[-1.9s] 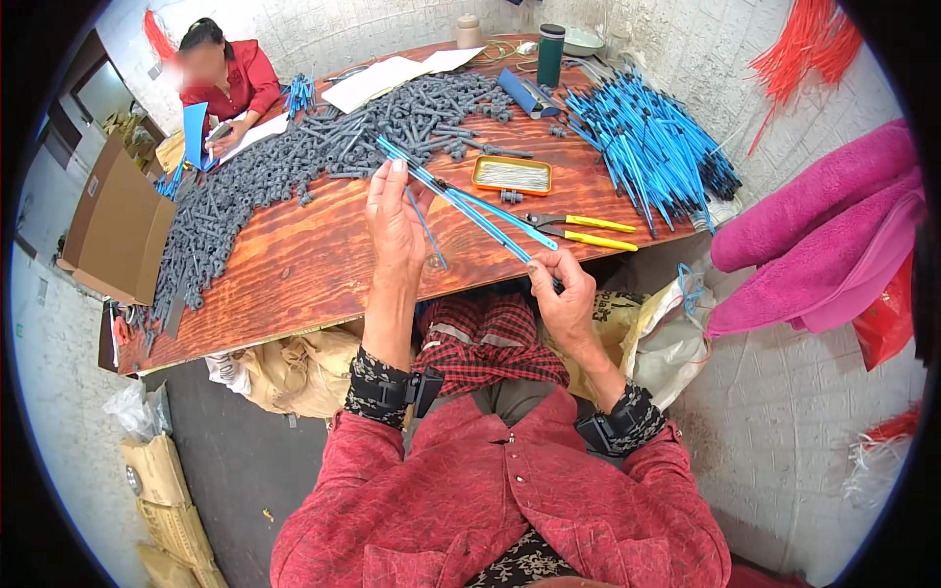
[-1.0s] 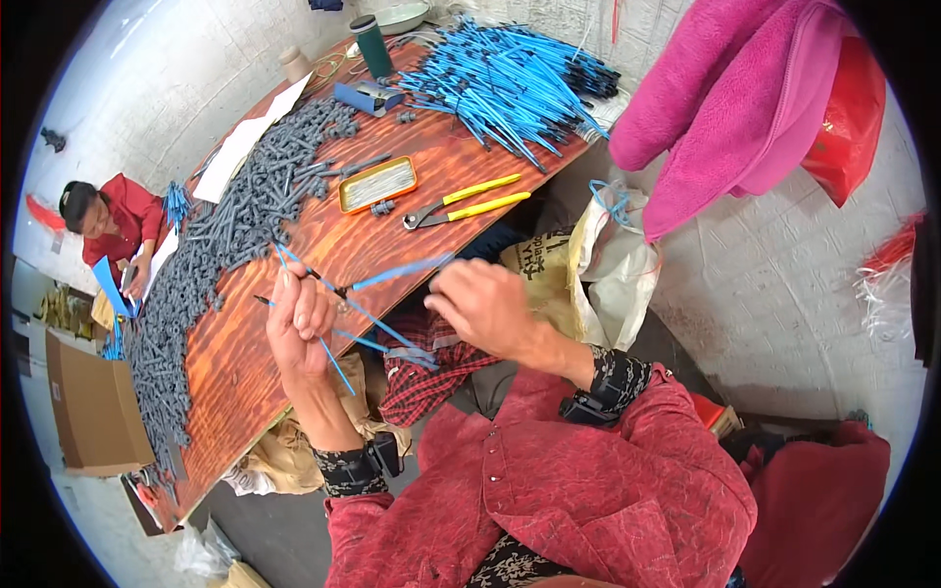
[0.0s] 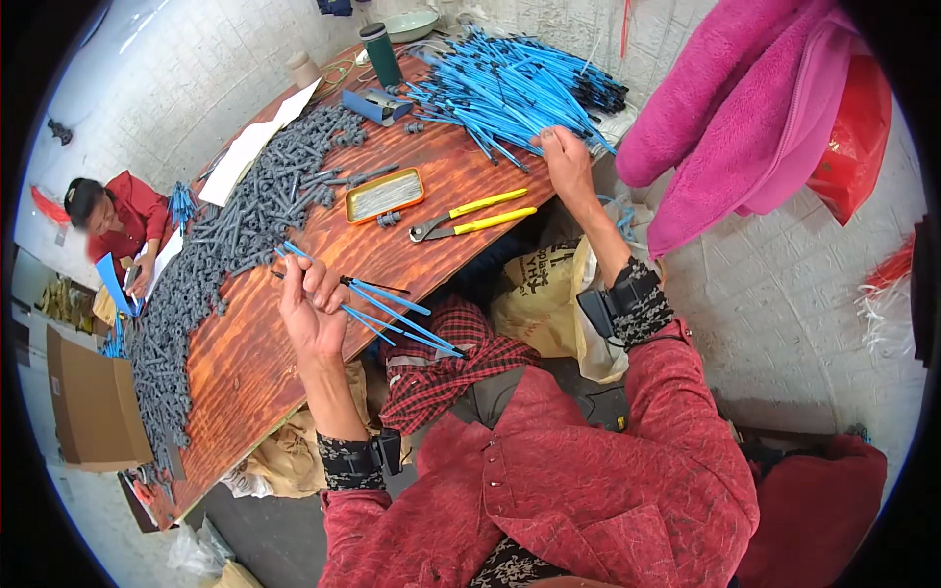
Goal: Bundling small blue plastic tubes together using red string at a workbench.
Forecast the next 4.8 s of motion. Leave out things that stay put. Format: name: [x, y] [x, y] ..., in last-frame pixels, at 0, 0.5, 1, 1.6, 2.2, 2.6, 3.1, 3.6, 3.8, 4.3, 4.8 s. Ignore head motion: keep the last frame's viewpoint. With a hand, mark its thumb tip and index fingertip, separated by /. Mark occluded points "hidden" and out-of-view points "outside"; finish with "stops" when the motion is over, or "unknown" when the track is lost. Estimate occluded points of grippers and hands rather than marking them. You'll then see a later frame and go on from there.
bundle of blue plastic tubes: [368, 301] [349, 289] [352, 307] [356, 309] [347, 303] [340, 312] [347, 308] [313, 321] [305, 337] [357, 343] [331, 310]
few black-tipped blue tubes: [493, 121] [388, 178] [371, 242] [369, 255] [369, 264] [368, 271] [363, 269] [360, 275] [348, 299] hidden hidden
left hand: [285, 260]/[302, 263] [293, 244]/[294, 231] [281, 243]/[292, 238] [296, 242]/[300, 242] [279, 258]/[294, 244] [285, 291]/[296, 251] [290, 266]/[292, 255] [287, 281]/[289, 250] [269, 303]/[276, 281] [281, 308]/[294, 295] [269, 271]/[276, 258]
right hand: [544, 131]/[536, 140] [500, 208]/[498, 212] [471, 270]/[463, 250] [468, 300]/[455, 278] [467, 306]/[455, 287] [468, 306]/[455, 291] [476, 286]/[458, 270] [481, 306]/[456, 290] [454, 340]/[434, 320] [394, 406]/[380, 367] [574, 100]/[575, 97]

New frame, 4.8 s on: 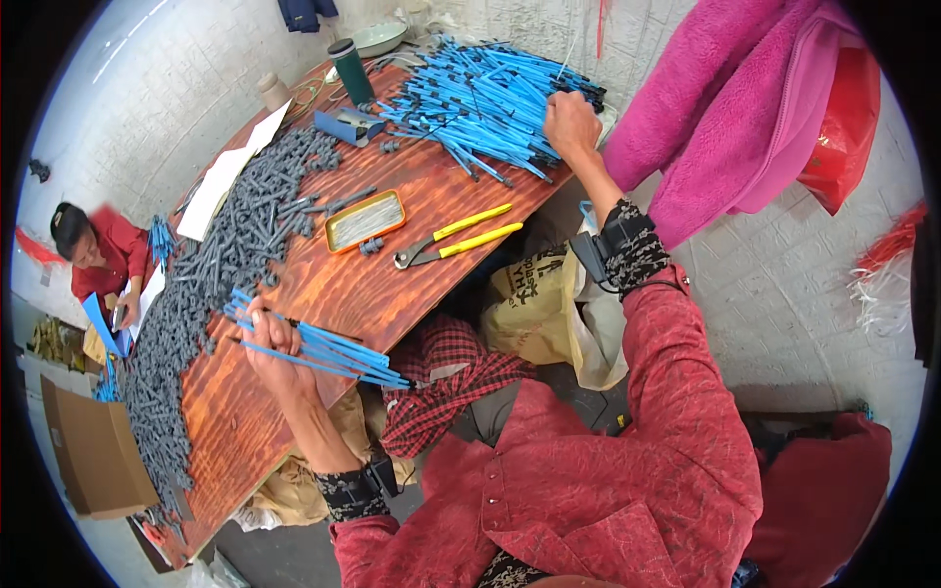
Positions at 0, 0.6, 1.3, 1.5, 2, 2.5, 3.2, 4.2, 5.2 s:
bundle of blue plastic tubes: [321, 347] [319, 350] [322, 326] [319, 337] [323, 353] [327, 355] [328, 368] [328, 323] [330, 335]
few black-tipped blue tubes: hidden [552, 93] [370, 225] [361, 252] [348, 278] [349, 288] [367, 329] hidden hidden
few black-tipped blue tubes: hidden hidden hidden hidden hidden hidden hidden [554, 134] [487, 84]
left hand: [253, 313]/[259, 298] [250, 316]/[258, 304] [257, 284]/[260, 269] [250, 295]/[253, 281] [269, 299]/[269, 291] [269, 298]/[271, 292] [280, 315]/[282, 299] [218, 320]/[258, 291] [255, 319]/[255, 298]
right hand: [551, 106]/[552, 102] [582, 113]/[578, 125] [485, 234]/[488, 230] [467, 258]/[470, 249] [450, 292]/[443, 275] [451, 299]/[445, 288] [444, 335]/[450, 337] [598, 154]/[596, 141] [560, 136]/[551, 126]

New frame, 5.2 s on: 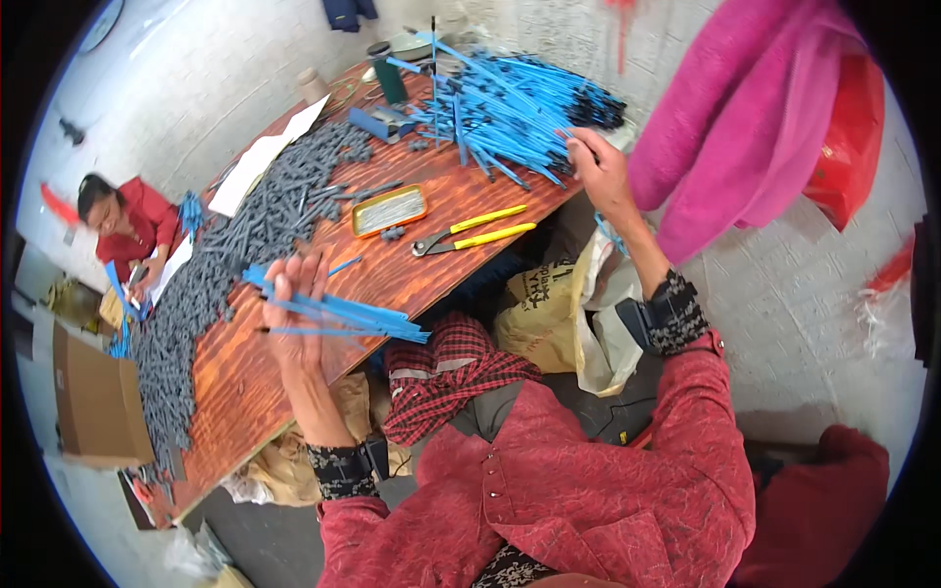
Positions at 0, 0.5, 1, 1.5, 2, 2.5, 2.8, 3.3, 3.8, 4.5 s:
bundle of blue plastic tubes: [341, 310] [340, 308] [335, 314] [339, 313] [334, 316] [330, 330] [366, 352] [330, 316] stops
few black-tipped blue tubes: [503, 91] [359, 242] [344, 263] [352, 258] [335, 263] [361, 293] hidden hidden hidden hidden
few black-tipped blue tubes: hidden hidden hidden hidden hidden hidden hidden hidden [544, 102] [368, 192]
left hand: [274, 287]/[277, 269] [304, 254]/[293, 250] [280, 262]/[280, 259] [298, 270]/[286, 242] [292, 276]/[279, 257] [297, 286]/[290, 258] [312, 346]/[320, 299] [263, 288]/[262, 276] [268, 286]/[267, 274] [278, 279]/[278, 270]
right hand: [569, 141]/[562, 133] [470, 250]/[454, 235] [453, 284]/[433, 266] [447, 291]/[430, 271] [447, 301]/[425, 284] [438, 311]/[428, 298] [393, 382]/[370, 332] [494, 177]/[490, 176] [578, 123]/[582, 122] [478, 179]/[479, 191]

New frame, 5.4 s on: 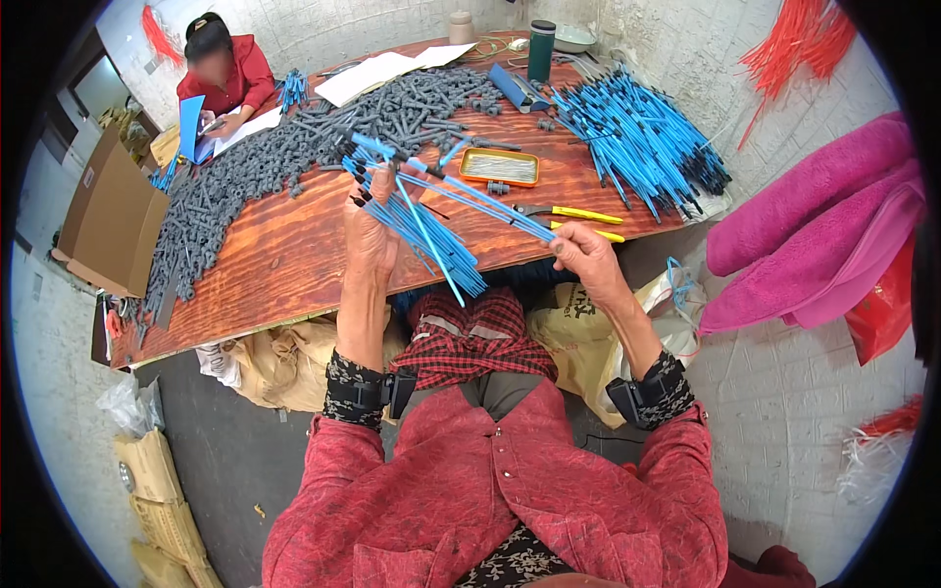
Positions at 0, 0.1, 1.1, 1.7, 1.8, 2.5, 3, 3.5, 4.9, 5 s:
bundle of blue plastic tubes: [419, 228] [422, 230] [427, 240] [452, 255] [451, 256] [395, 237] [398, 235] [423, 231] [407, 231] [410, 230]
few black-tipped blue tubes: [463, 191] [467, 191] [454, 213] hidden hidden hidden hidden hidden hidden hidden
few black-tipped blue tubes: hidden hidden hidden hidden hidden [659, 157] [642, 101] [470, 180] hidden hidden
left hand: [377, 171]/[389, 168] [370, 170]/[389, 162] [386, 176]/[391, 165] [429, 249]/[440, 232] [414, 218]/[421, 198] [358, 169]/[360, 159] [362, 176]/[363, 161] [383, 160]/[400, 153] [369, 174]/[368, 165] [375, 171]/[374, 162]
right hand: [556, 241]/[549, 242] [554, 245]/[550, 245] [517, 272]/[512, 281] [464, 346]/[441, 248] [461, 333]/[445, 247] [682, 180]/[686, 186] [672, 169]/[671, 173] [553, 237]/[558, 232] [536, 228]/[534, 214] [621, 196]/[617, 187]

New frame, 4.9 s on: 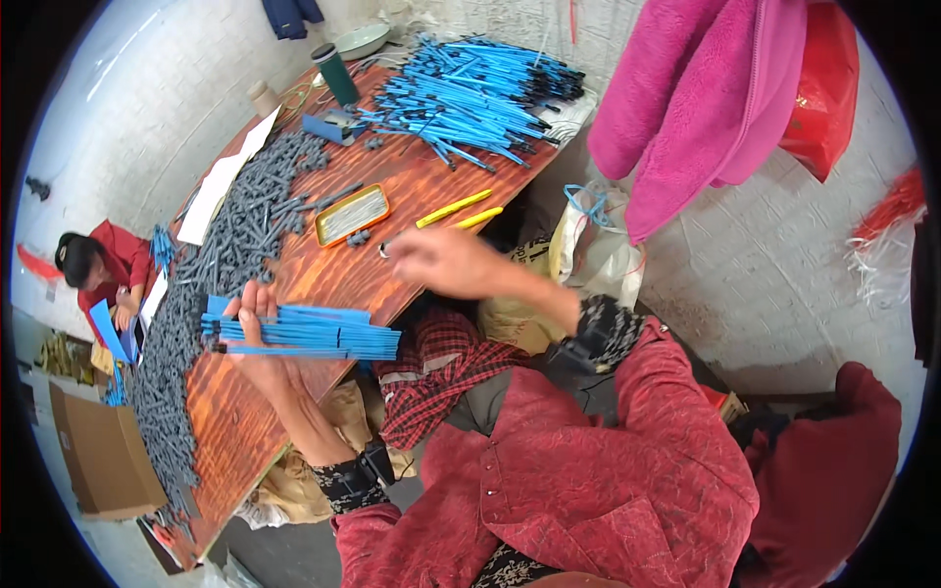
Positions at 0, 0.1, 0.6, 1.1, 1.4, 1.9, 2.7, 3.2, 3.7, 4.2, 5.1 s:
bundle of blue plastic tubes: [306, 331] [309, 326] [311, 322] [310, 326] [310, 326] [310, 325] [315, 322] [314, 328] [313, 328] [319, 338] [323, 345]
few black-tipped blue tubes: hidden hidden hidden hidden hidden [495, 82] [345, 133] [323, 279] [323, 286] [343, 314] hidden
left hand: [243, 308]/[239, 296] [247, 299]/[244, 287] [251, 292]/[245, 284] [254, 297]/[245, 291] [254, 299]/[245, 293] [254, 296]/[246, 290] [266, 287]/[253, 281] [252, 290]/[254, 284] [251, 301]/[246, 284] [258, 321]/[256, 299] [318, 378]/[307, 317]
right hand: [407, 261]/[401, 246] [476, 170]/[470, 162] [543, 110]/[552, 109] [503, 143]/[509, 142] [501, 116]/[508, 114] [525, 92]/[533, 90] [445, 156]/[443, 162] [413, 276]/[409, 284] [412, 282]/[410, 295] [422, 320]/[419, 332] [386, 415]/[340, 350]

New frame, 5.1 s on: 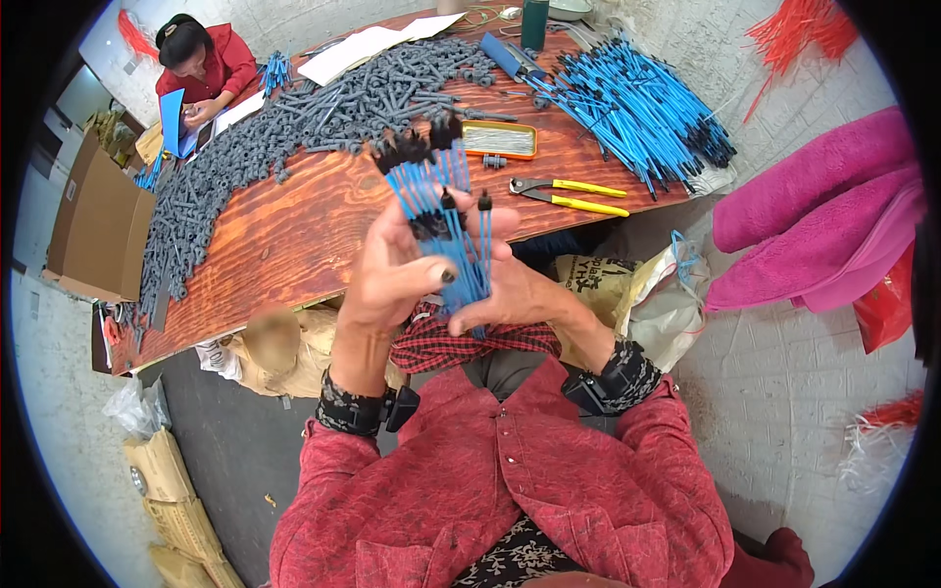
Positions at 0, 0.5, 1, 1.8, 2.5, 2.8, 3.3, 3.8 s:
bundle of blue plastic tubes: [441, 228] [422, 218] [368, 148] [363, 139] [356, 140] [356, 144] [353, 147] [340, 157]
left hand: [441, 252]/[452, 192] [422, 207]/[442, 186] [373, 142]/[376, 116] [364, 118]/[371, 93] [361, 108]/[368, 98] [356, 102]/[361, 91] [354, 109]/[364, 96] [330, 114]/[349, 101]
right hand: [452, 328]/[435, 245] [420, 289]/[420, 244] [417, 243]/[410, 173] [396, 149]/[386, 122] [309, 124]/[347, 96] [303, 110]/[337, 101] [305, 102]/[328, 113] [293, 88]/[329, 125]

